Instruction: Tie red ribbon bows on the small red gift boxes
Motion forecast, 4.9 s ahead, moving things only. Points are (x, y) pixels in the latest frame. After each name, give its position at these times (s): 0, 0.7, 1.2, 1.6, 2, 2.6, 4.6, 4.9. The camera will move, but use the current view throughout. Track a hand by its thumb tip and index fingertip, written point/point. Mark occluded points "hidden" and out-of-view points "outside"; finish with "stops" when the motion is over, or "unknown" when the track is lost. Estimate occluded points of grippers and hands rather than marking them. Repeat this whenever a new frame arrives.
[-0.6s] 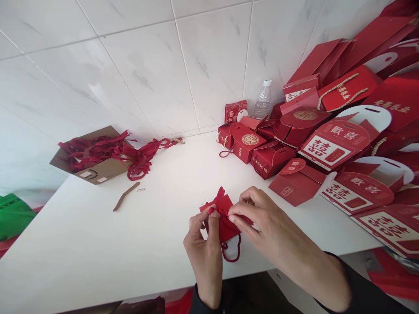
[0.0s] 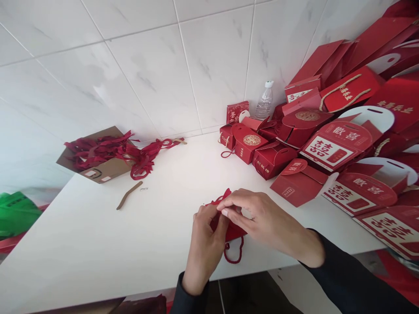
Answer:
small red gift box with cord handles: (227, 224) (227, 224) (228, 222) (228, 223) (227, 223) (228, 221) (236, 224) (238, 222)
red satin ribbon: (221, 200) (224, 207) (225, 206) (225, 206) (224, 205) (221, 209) (222, 211) (222, 202)
left hand: (227, 211)/(234, 214) (220, 202)/(228, 199) (222, 202)/(228, 202) (223, 202)/(228, 202) (223, 202)/(229, 200) (223, 212)/(226, 203) (224, 222)/(234, 205) (221, 211)/(230, 205)
right hand: (226, 207)/(219, 212) (230, 203)/(228, 210) (232, 207)/(227, 206) (233, 204)/(230, 209) (232, 207)/(231, 212) (231, 209)/(221, 203) (234, 211)/(225, 204) (233, 206)/(223, 200)

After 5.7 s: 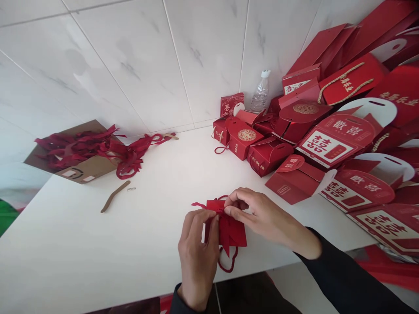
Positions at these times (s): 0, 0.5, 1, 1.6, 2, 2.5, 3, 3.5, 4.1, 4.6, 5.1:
red satin ribbon: (219, 212) (218, 217) (218, 215) (220, 221) (219, 219) (222, 220) (224, 224) (224, 224) (222, 221) (222, 224) (224, 226)
left hand: (212, 217)/(217, 218) (208, 227)/(212, 225) (211, 228)/(210, 213) (208, 228)/(209, 217) (215, 238)/(213, 237) (218, 239)/(218, 244) (203, 236)/(198, 220) (205, 212)/(211, 203) (205, 208)/(207, 213) (200, 212)/(204, 218) (197, 229)/(191, 213)
right hand: (227, 207)/(229, 211) (235, 200)/(237, 207) (226, 231)/(225, 236) (236, 219)/(232, 224) (227, 199)/(228, 202) (234, 194)/(234, 198) (230, 217)/(228, 205) (242, 224)/(239, 224) (246, 221)/(247, 207) (242, 230)/(235, 217) (251, 216)/(247, 207)

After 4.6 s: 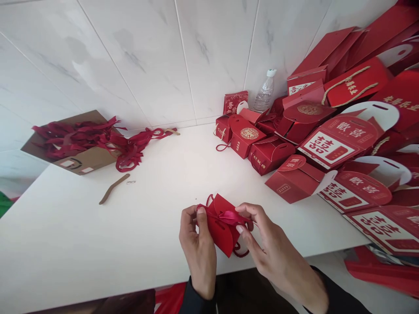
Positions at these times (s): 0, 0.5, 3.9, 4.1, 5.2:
small red gift box with gold emblem: (246, 137) (246, 137) (240, 137) (238, 135) (206, 177)
left hand: (201, 206)/(205, 212) (197, 223)/(191, 207) unknown
right hand: (243, 225)/(236, 212) (253, 211)/(248, 203) (241, 144)/(238, 133) (240, 148)/(235, 136) (223, 171)/(229, 164)

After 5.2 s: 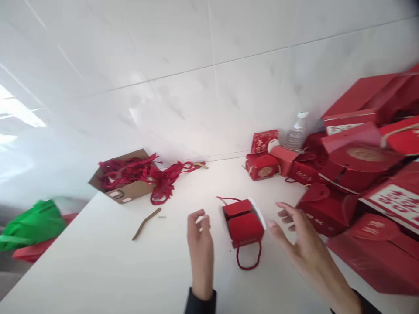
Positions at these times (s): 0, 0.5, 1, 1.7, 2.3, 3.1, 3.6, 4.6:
small red gift box with gold emblem: (243, 224) (239, 224) (244, 266) (250, 277) (240, 248) (242, 262) (246, 266) (245, 282)
red satin ribbon: hidden (159, 193) (157, 182) outside outside outside outside outside
left hand: (208, 215)/(208, 214) (168, 192)/(164, 192) (155, 166)/(157, 169) (241, 280)/(240, 265) (260, 252)/(248, 243) (253, 269)/(249, 252) (250, 253)/(250, 262) (227, 272)/(214, 256)
right hand: (265, 221)/(269, 209) (258, 227)/(259, 218) unknown

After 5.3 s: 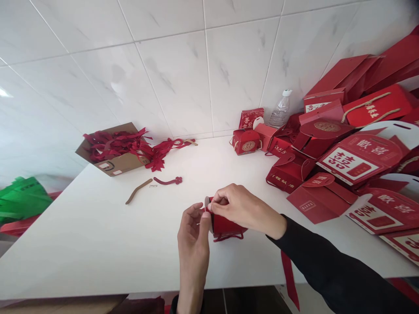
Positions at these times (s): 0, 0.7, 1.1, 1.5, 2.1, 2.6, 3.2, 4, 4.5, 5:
small red gift box with gold emblem: (224, 221) (225, 216) (227, 216) (229, 214) (230, 214) (233, 214) (235, 214) (237, 213) stops
red satin ribbon: (282, 249) (231, 221) (211, 210) (209, 207) (208, 209) (208, 211) (219, 211) (220, 210) (219, 210) (226, 210)
right hand: (211, 205)/(214, 215) (240, 210)/(231, 189) (253, 209)/(249, 202) (250, 196)/(249, 206) (249, 205)/(247, 210) (249, 198)/(250, 210) (258, 209)/(261, 226) (258, 202)/(251, 200) (254, 200)/(255, 208) (256, 191)/(262, 216)

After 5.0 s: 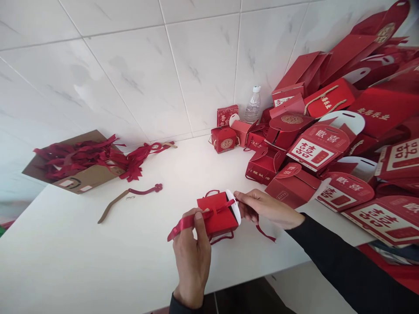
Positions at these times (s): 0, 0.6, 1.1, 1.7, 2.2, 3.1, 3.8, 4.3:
small red gift box with gold emblem: (219, 215) (219, 220) (219, 220) (218, 219) (220, 217) (220, 216) (225, 220) (228, 225)
red satin ribbon: (206, 215) (203, 217) (204, 215) (199, 216) (199, 227) (206, 230) (207, 211) (209, 188)
left hand: (197, 213)/(204, 212) (193, 212)/(201, 215) (193, 206)/(204, 212) (188, 209)/(191, 207) (214, 218)/(222, 214) (219, 221)/(224, 215) (199, 201)/(212, 213) (222, 195)/(222, 217)
right hand: (233, 191)/(241, 215) (230, 195)/(250, 212) (233, 205)/(236, 215) (229, 207)/(233, 215) (235, 206)/(239, 230) (234, 205)/(234, 201) (228, 199)/(230, 202) (217, 195)/(207, 193)

